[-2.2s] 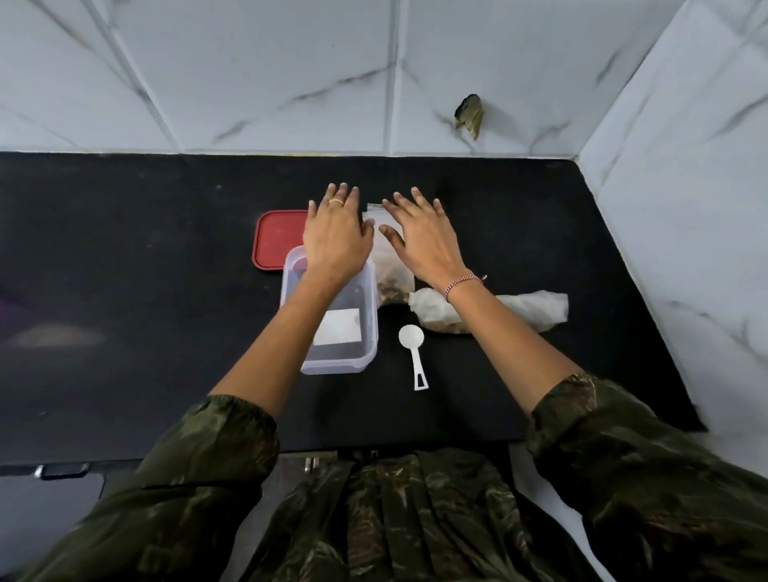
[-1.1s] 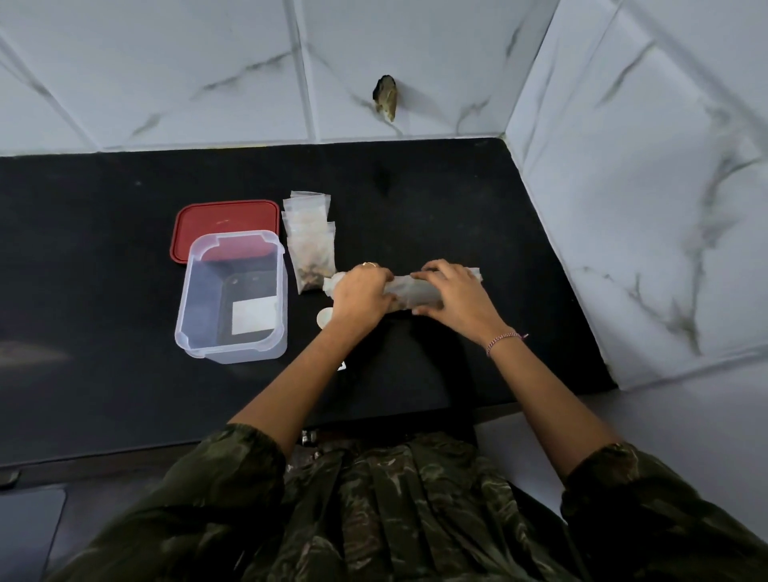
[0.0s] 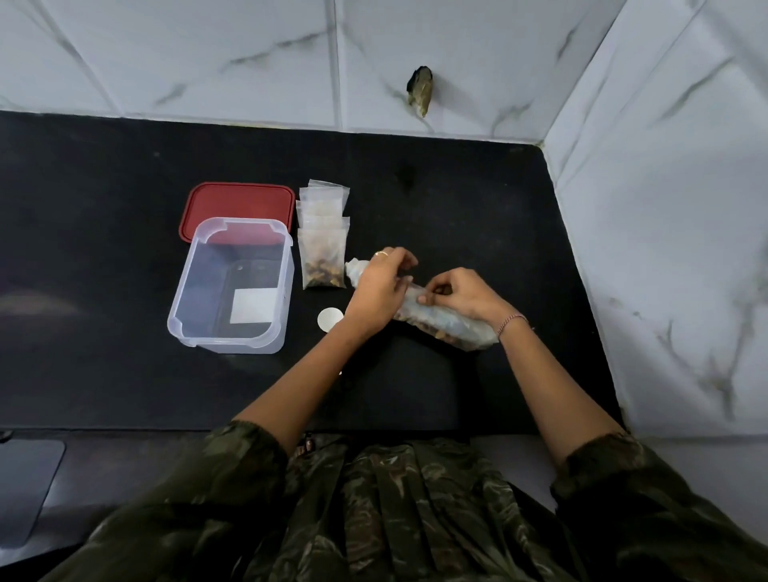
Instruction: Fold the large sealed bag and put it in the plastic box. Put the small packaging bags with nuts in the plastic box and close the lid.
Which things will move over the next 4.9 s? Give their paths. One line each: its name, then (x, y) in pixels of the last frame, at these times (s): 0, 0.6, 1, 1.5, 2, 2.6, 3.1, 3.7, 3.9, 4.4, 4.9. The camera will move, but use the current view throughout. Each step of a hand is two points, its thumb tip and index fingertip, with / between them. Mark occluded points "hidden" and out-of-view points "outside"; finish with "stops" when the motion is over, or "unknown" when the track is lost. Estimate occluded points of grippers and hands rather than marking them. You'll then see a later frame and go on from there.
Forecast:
large rolled white plastic bag: (422, 307) (293, 252) (206, 229) (206, 263) (205, 283) (202, 310) (219, 314) (216, 335) (219, 306) (223, 330) (220, 318)
left hand: (403, 276)/(410, 262) (289, 233)/(264, 215) (207, 215)/(191, 186) (210, 265)/(200, 223) (210, 274)/(197, 221) (204, 268)/(204, 249) (213, 303)/(223, 264) (218, 321)/(228, 263) (220, 319)/(231, 265) (215, 315)/(230, 262) (231, 216)/(248, 209)
right hand: (417, 298)/(419, 298) (298, 242)/(307, 243) (227, 230)/(237, 225) (217, 280)/(246, 225) (212, 287)/(216, 211) (224, 292)/(227, 262) (237, 276)/(236, 259) (227, 295)/(230, 252) (229, 290)/(233, 250) (229, 290)/(233, 254) (259, 225)/(256, 212)

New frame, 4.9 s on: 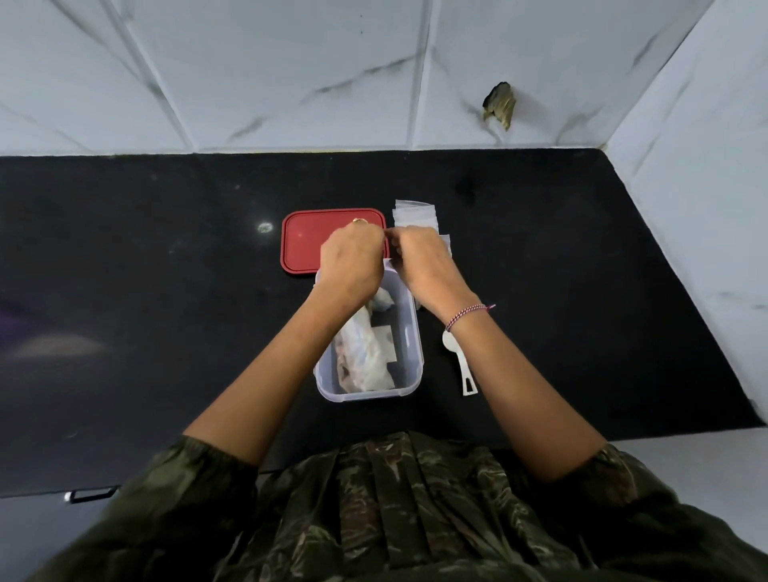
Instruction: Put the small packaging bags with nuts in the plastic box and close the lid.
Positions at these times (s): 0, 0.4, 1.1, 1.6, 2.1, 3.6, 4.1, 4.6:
small zip bags of nuts: (435, 267) (435, 267) (434, 268) (445, 221) (396, 241) (354, 287) (356, 292) (358, 277)
left hand: (366, 244)/(376, 235) (399, 239)/(394, 239) (419, 260)/(415, 240) (432, 194)/(421, 217) (370, 207)/(375, 226) (357, 323)/(352, 279) (359, 331)/(363, 281) (356, 312)/(356, 266)
right hand: (395, 251)/(385, 238) (443, 239)/(457, 218) (435, 255)/(441, 256) (461, 203)/(452, 214) (413, 208)/(407, 225) (364, 315)/(350, 280) (360, 311)/(355, 277) (369, 301)/(357, 262)

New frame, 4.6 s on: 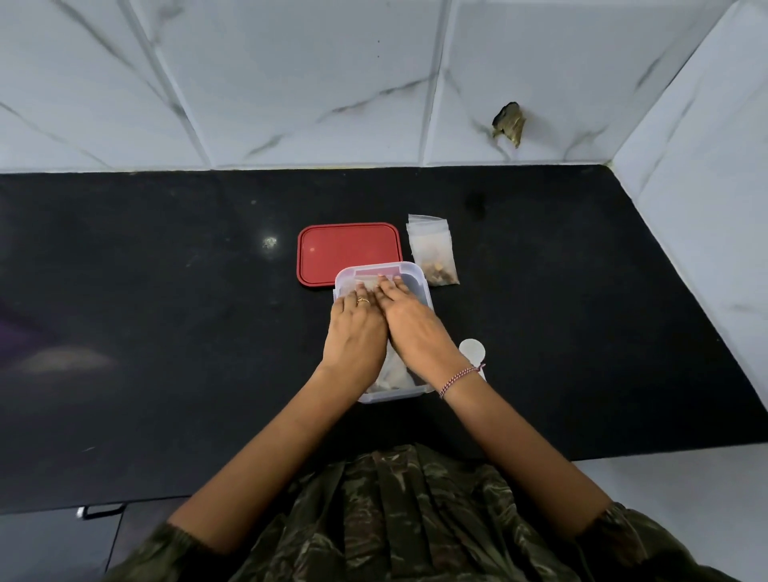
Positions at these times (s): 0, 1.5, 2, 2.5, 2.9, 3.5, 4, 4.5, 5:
small zip bags of nuts: (374, 290) (372, 324) (372, 324) (372, 324) (372, 324) hidden hidden hidden hidden
small zip bags of nuts: (433, 254) (434, 252) (440, 239) (417, 202) (382, 255) (371, 308) (373, 318) (374, 301) (371, 300)
left hand: (375, 324)/(374, 279) (419, 260)/(411, 242) (424, 242)/(422, 239) (402, 186)/(398, 201) (362, 240)/(361, 246) (349, 281)/(335, 259) (360, 315)/(357, 284) (376, 334)/(364, 281) (377, 343)/(372, 287)
right hand: (387, 313)/(375, 275) (440, 254)/(451, 240) (451, 233)/(448, 230) (430, 189)/(428, 203) (396, 235)/(395, 242) (390, 292)/(401, 257) (389, 309)/(383, 278) (377, 325)/(372, 282) (380, 325)/(372, 284)

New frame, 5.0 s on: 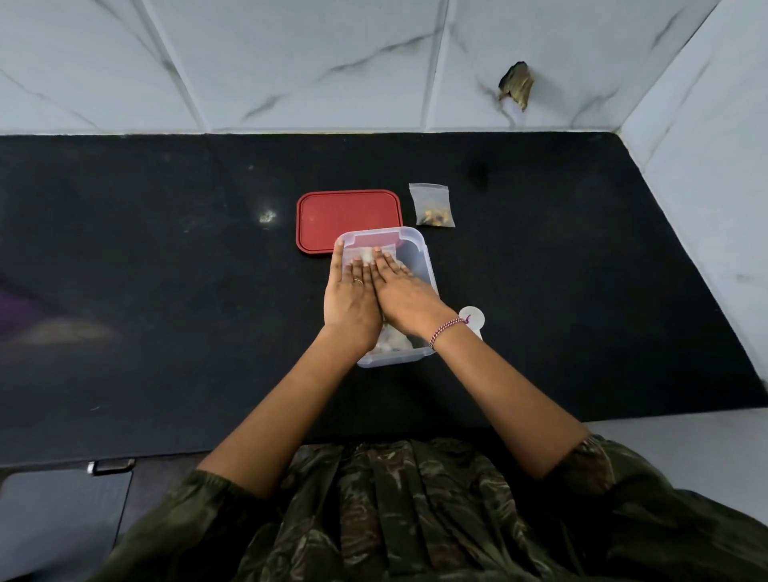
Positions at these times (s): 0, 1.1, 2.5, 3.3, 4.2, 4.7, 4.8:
small zip bags of nuts: (371, 266) hidden (375, 304) stops
small zip bag of nuts: (432, 205) (432, 205) (431, 200) (439, 178) (394, 220) (378, 265) (374, 271)
left hand: (377, 309)/(372, 253) (374, 262)/(371, 222) (422, 204)/(411, 195) (426, 162)/(427, 168) (376, 197)/(376, 206) (341, 234)/(354, 250) (333, 241)/(345, 250)
right hand: (380, 291)/(372, 251) (388, 273)/(376, 223) (442, 209)/(454, 196) (449, 178)/(446, 172) (397, 195)/(389, 202) (402, 238)/(386, 261) (400, 246)/(392, 272)

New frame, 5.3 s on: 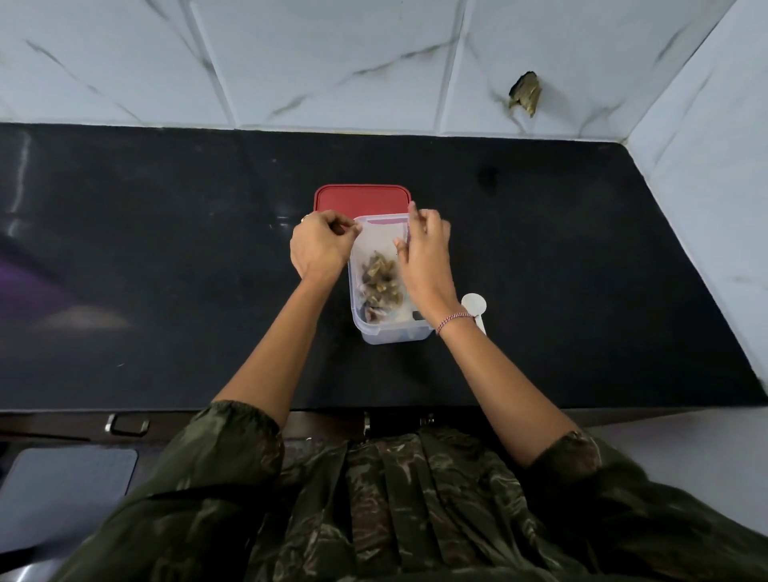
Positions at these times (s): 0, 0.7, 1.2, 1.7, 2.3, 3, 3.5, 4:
red plastic lid: (362, 203) (362, 203) (362, 203) (362, 203) (363, 208) (369, 181) (357, 171) (358, 208)
left hand: (357, 222)/(352, 226) (388, 281)/(381, 233) (386, 281)/(385, 236) (347, 212)/(352, 182) (322, 209)/(313, 213) (307, 196)/(316, 187) (309, 181)/(324, 182) (316, 199)/(305, 191)
right hand: (402, 238)/(413, 202) (378, 283)/(384, 235) (381, 287)/(384, 241) (397, 195)/(396, 211) (405, 213)/(415, 211) (418, 194)/(423, 182) (412, 177)/(412, 159) (394, 228)/(397, 222)

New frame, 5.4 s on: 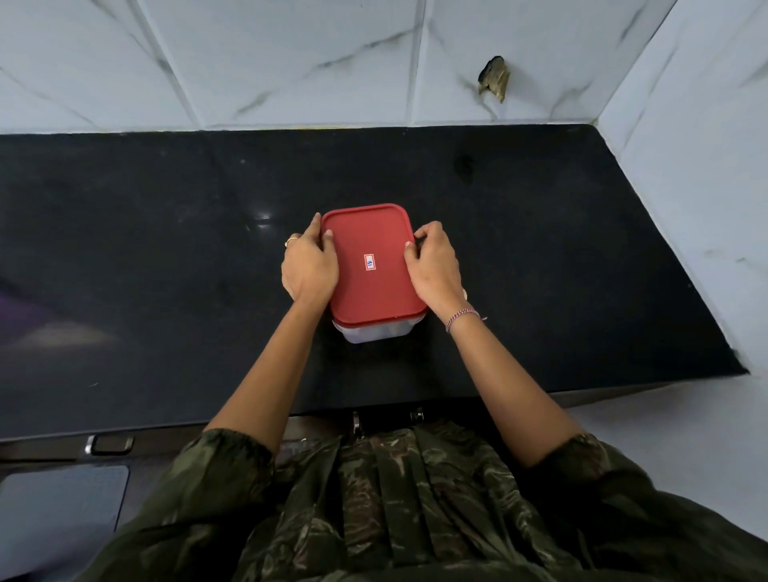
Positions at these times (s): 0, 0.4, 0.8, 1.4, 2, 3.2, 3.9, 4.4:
red plastic lid: (372, 263) (375, 264) (374, 266) (372, 263) (372, 268) (385, 232) stops
white plastic measuring spoon: (460, 320) (460, 320) (460, 320) (460, 320) (460, 320) (460, 320) (463, 289) (459, 256)
left hand: (322, 227)/(311, 208) (320, 199)/(313, 225) (314, 209)/(317, 228) (325, 227)/(313, 249) (327, 254)/(332, 282) (351, 306)/(365, 316) (467, 318)/(478, 307) (463, 287)/(469, 277)
right hand: (410, 239)/(417, 231) (394, 187)/(398, 213) (391, 185)/(389, 214) (406, 197)/(408, 215) (402, 248)/(412, 289) (468, 290)/(474, 298) (462, 297)/(465, 303) (457, 264)/(462, 268)

